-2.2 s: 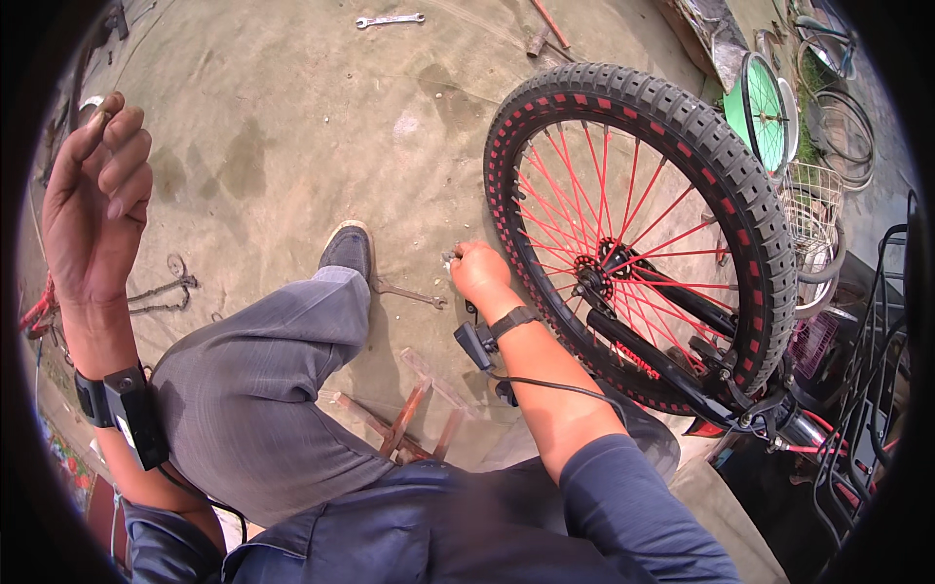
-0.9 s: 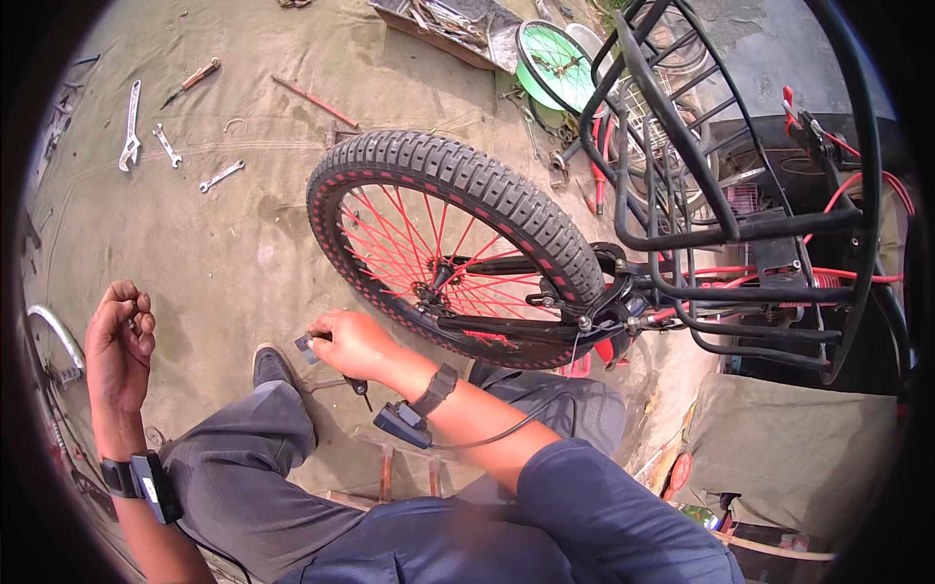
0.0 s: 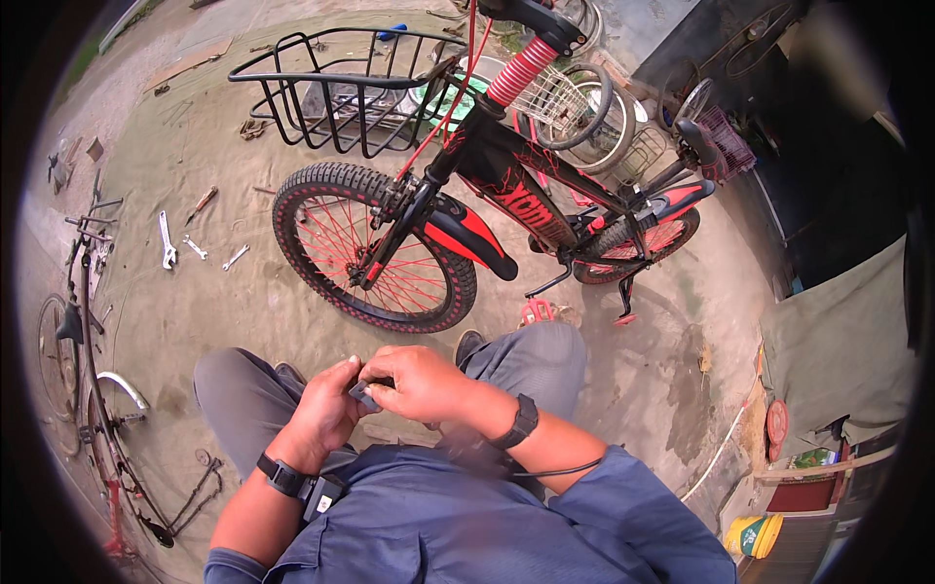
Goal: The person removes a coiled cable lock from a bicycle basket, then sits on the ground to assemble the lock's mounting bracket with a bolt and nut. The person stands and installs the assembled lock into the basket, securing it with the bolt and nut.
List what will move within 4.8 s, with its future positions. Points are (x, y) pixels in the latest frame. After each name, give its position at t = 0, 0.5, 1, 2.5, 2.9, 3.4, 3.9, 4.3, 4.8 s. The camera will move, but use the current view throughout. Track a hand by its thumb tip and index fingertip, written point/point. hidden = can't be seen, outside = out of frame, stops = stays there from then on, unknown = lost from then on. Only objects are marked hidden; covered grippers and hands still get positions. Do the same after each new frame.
small two-hole metal plate: (364, 396) (408, 402) (405, 397) (405, 371) (410, 355) (403, 351) (387, 357) (381, 364) (385, 356)
black folding hex key set: (394, 393) (456, 422) (447, 422) (436, 400) (439, 381) (435, 363) (420, 372) (408, 373) (418, 374)
left hand: (352, 357)/(374, 364) (401, 392)/(405, 381) (385, 386)/(388, 381) (367, 382)/(379, 368) (364, 372)/(380, 373) (372, 371)/(381, 358) (373, 370)/(378, 359) (369, 373)/(373, 359) (363, 374)/(370, 356)
right hand: (372, 394)/(366, 381) (416, 394)/(405, 388) (410, 388)/(400, 384) (412, 367)/(409, 352) (420, 355)/(423, 346) (411, 350)/(417, 340) (404, 356)/(404, 343) stops

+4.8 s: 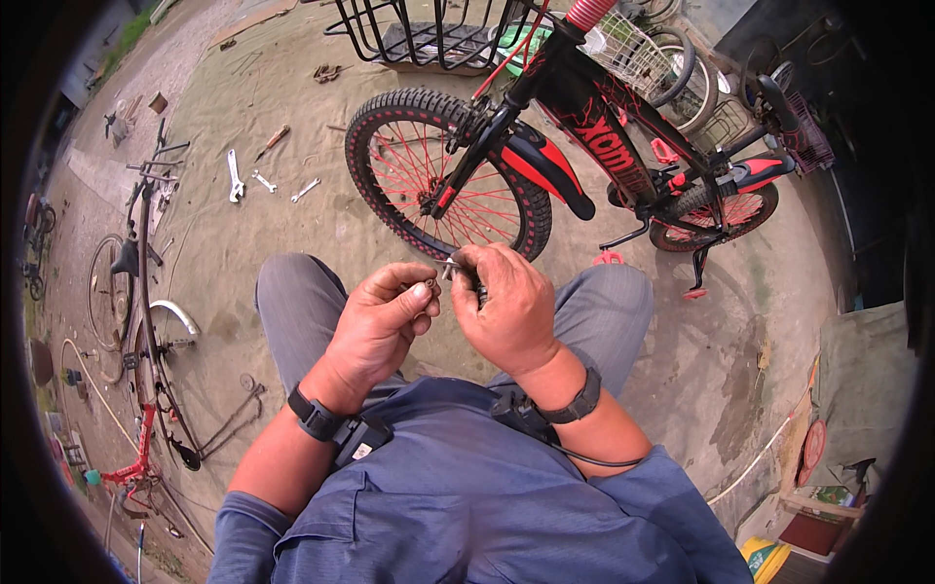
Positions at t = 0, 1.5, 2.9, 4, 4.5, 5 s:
small two-hole metal plate: (447, 270) (439, 276) (432, 284) (434, 292) stops
black folding hex key set: (479, 293) hidden (467, 332) (476, 311) (476, 307) (471, 334)
small metal bolt: (440, 273) hidden (422, 283) (427, 294) (431, 294) (434, 292)
left hand: (421, 288)/(430, 271) (430, 283)/(438, 283) (417, 291)/(415, 287) (414, 287)/(424, 305) (421, 291)/(427, 303) (428, 306)/(421, 294)
right hand: (465, 275)/(467, 258) (454, 278)/(456, 261) (445, 293)/(440, 273) (453, 298)/(449, 282) (452, 298)/(454, 285) (453, 288)/(457, 288)

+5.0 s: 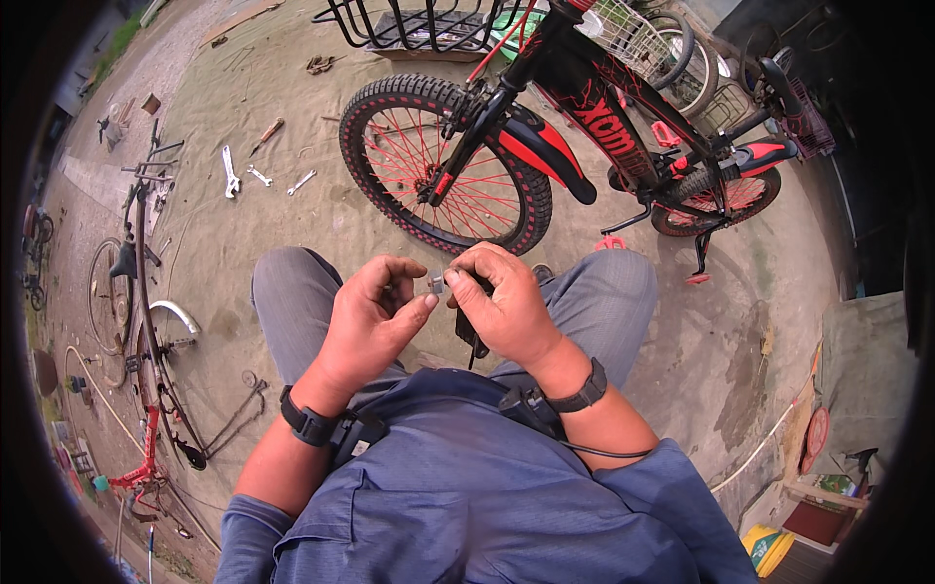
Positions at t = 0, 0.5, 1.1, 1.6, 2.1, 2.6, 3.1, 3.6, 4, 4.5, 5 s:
small two-hole metal plate: (437, 285) (439, 289) (441, 289) (439, 289) (441, 288) (452, 278) (463, 259) (458, 268) (449, 275) (440, 278) (431, 284)
black folding hex key set: (472, 324) (470, 326) (470, 327) (470, 328) (470, 329) (478, 321) (488, 310) (487, 317) (481, 323) (479, 325) (478, 335)
small metal bolt: (432, 282) (433, 282) (433, 282) (433, 281) (440, 279) (446, 276) (473, 253) (474, 261) (463, 269) (453, 278) hidden
small metal bolt: hidden hidden hidden hidden hidden (389, 278) (398, 271) (425, 280) (433, 282) (425, 281) (426, 277)
left hand: (427, 296)/(419, 284) (431, 293)/(425, 291) (434, 295)/(427, 288) (438, 299)/(423, 280) (433, 295)/(424, 287) (393, 287)/(398, 257) (398, 274)/(405, 251) (410, 278)/(428, 268) (415, 283)/(428, 274) (407, 277)/(423, 267) (414, 283)/(419, 256)
right hand: (452, 277)/(456, 277) (452, 278)/(456, 278) (452, 278)/(456, 278) (452, 279)/(457, 277) (450, 279)/(455, 278) (462, 269)/(457, 271) (494, 243)/(477, 247) (492, 257)/(470, 247) (481, 265)/(463, 257) (468, 275)/(455, 264) (443, 289)/(438, 258)

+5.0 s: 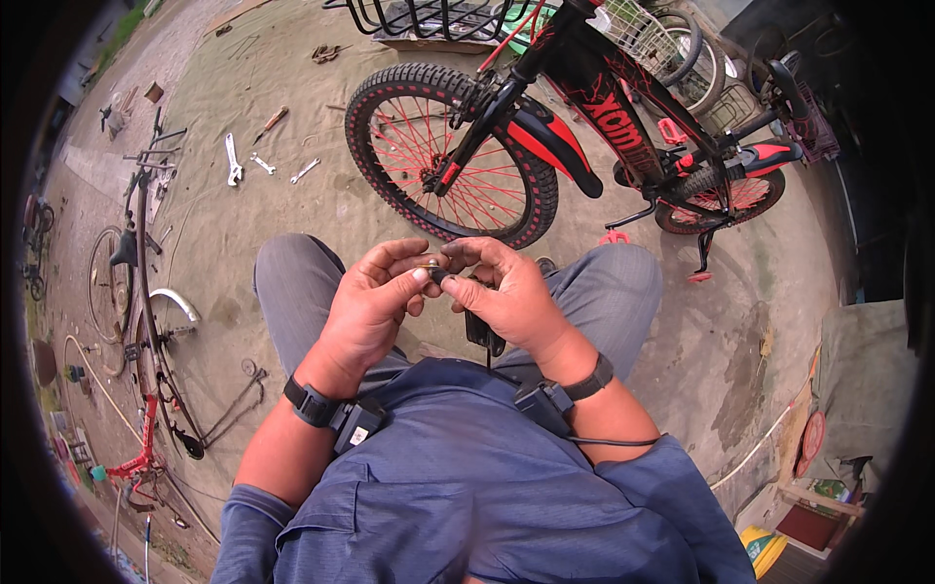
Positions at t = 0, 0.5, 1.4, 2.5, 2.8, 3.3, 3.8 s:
small two-hole metal plate: (437, 273) (440, 270) (446, 263) (467, 253) (467, 253) (452, 256) (447, 259)
black folding hex key set: (484, 326) (482, 312) (480, 285) (495, 269) (496, 270) (480, 276) hidden
small metal bolt: hidden hidden hidden (469, 246) (471, 246) (450, 250) (441, 253)
small metal bolt: (432, 266) hidden hidden (461, 263) (461, 263) hidden hidden
left hand: (420, 272)/(425, 244) (434, 276)/(424, 238) (439, 272)/(435, 275) (410, 262)/(422, 257) (418, 267)/(427, 259) (435, 270)/(438, 262) (442, 271)/(440, 265)
right hand: (450, 278)/(444, 247) (449, 279)/(436, 256) (460, 273)/(452, 245) (475, 263)/(477, 239) (473, 261)/(476, 239) (464, 264)/(464, 242) (457, 267)/(458, 245)

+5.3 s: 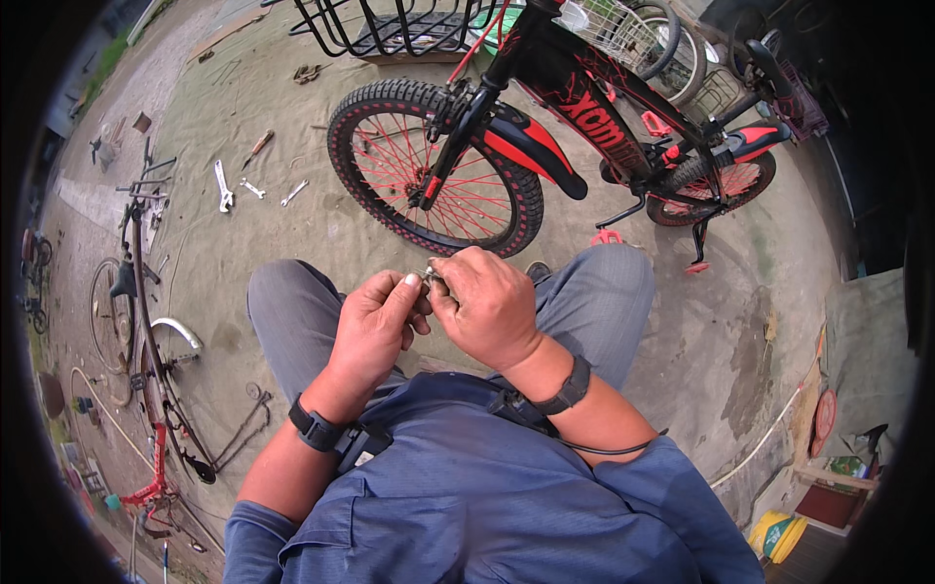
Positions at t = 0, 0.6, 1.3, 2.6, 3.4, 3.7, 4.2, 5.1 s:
small two-hole metal plate: (428, 277) (428, 277) (430, 276) (441, 275) (440, 277) (441, 278) (421, 284) (485, 258)
left hand: (415, 277)/(423, 294) (424, 284)/(417, 283) (417, 289)/(411, 278) (403, 282)/(416, 264) (427, 289)/(429, 272) (432, 296)/(432, 279) (417, 285)/(412, 278) (331, 178)/(321, 171)
right hand: (441, 283)/(440, 265) (440, 286)/(442, 268) (443, 284)/(444, 266) (450, 277)/(453, 264) (449, 284)/(450, 270) (450, 283)/(453, 270) (432, 299)/(433, 269) (466, 261)/(468, 242)

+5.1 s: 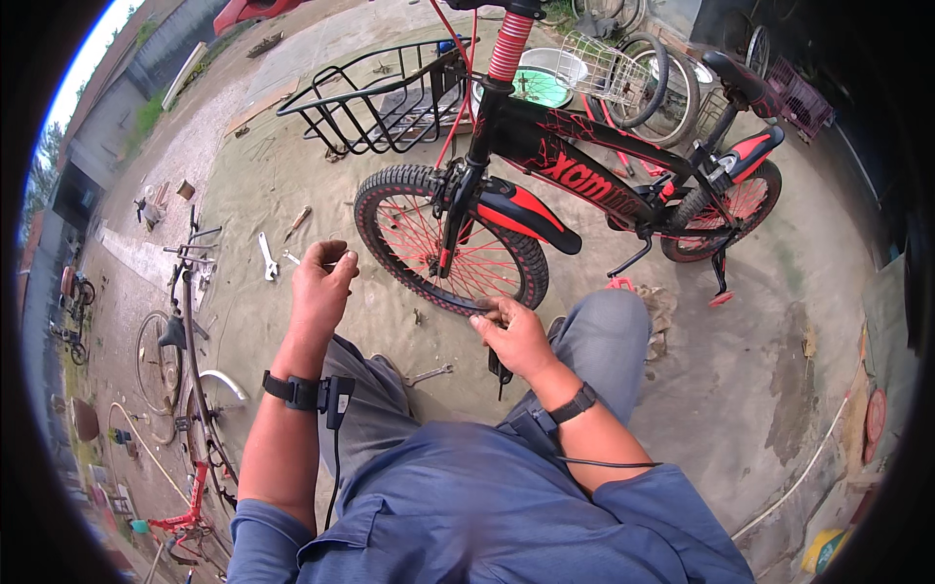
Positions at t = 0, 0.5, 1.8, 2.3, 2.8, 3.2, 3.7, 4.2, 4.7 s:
black folding hex key set: (500, 361) (492, 343) (326, 269) (269, 79) (371, 65) (375, 82) (323, 90) (318, 121) (365, 183)
black wire bicycle basket: (380, 99) (380, 99) (380, 99) (380, 99) (380, 99) (380, 99) (387, 107) (382, 122) (382, 132)
left hand: (352, 255)/(345, 249) (464, 342)/(459, 328) (337, 266)/(327, 249) (267, 72)/(263, 59) (371, 54)/(368, 50) (377, 76)/(382, 67) (330, 93)/(323, 91) (324, 124)/(313, 115) (370, 191)/(359, 164)
right hand: (475, 320)/(477, 304) (484, 293)/(480, 290) (438, 207)/(453, 180) (456, 86)/(465, 70) (461, 80)/(461, 89) (461, 78)/(462, 87) (458, 78)/(462, 80) (469, 89)/(469, 82) (483, 93)/(480, 93)

